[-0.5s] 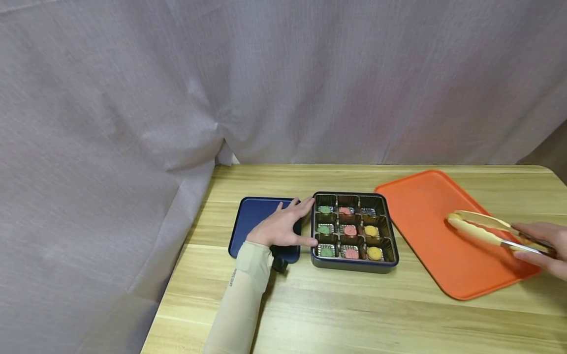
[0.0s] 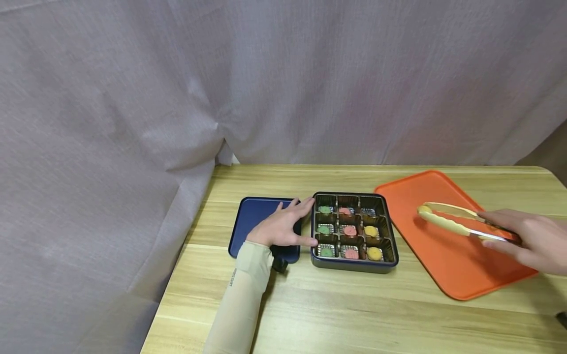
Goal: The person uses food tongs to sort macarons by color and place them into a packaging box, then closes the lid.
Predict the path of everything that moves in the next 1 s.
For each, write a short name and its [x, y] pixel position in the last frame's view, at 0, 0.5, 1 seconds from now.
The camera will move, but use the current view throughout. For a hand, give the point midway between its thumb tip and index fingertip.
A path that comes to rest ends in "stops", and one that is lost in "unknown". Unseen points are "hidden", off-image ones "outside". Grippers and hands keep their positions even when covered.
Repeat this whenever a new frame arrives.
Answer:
metal food tongs with yellow tips: [472, 224] [440, 212] [417, 211]
yellow macaron: [425, 210] [395, 202] [373, 203]
right hand: [486, 227] [452, 217] [430, 214]

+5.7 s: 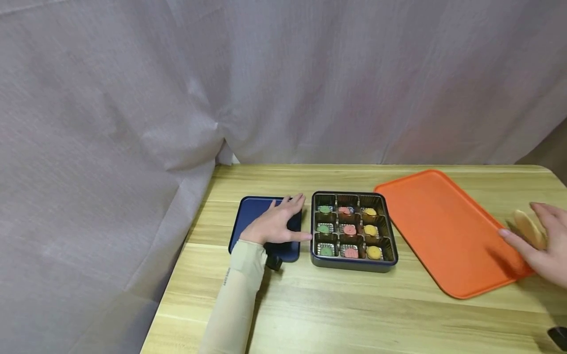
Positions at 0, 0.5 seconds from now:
metal food tongs with yellow tips: [537, 235] [544, 244]
left hand: [318, 215] [303, 217]
right hand: [526, 210] [417, 191]

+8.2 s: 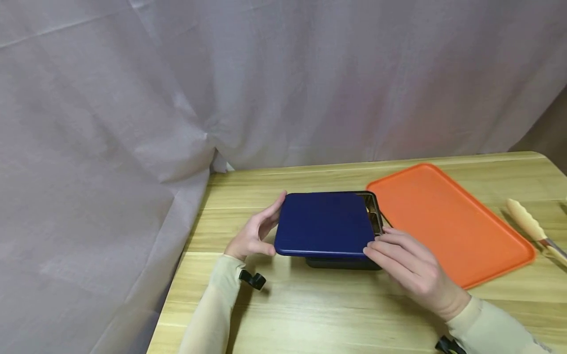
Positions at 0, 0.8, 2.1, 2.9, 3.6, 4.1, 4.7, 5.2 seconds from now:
dark blue square box lid: [325, 224] [342, 229] [345, 224] stops
left hand: [289, 221] [311, 225] [317, 226] [316, 223] [315, 223] [315, 223] [315, 224] [321, 209]
right hand: [381, 251] [395, 263] [396, 256] [394, 255] [394, 255] [395, 254] [392, 254] [376, 223]

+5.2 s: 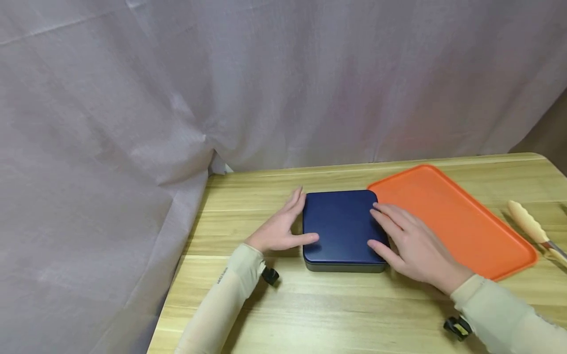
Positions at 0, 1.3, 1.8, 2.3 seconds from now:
left hand: [322, 211] [331, 215] [332, 219] [336, 232]
right hand: [377, 226] [358, 205] [356, 208] [359, 229]

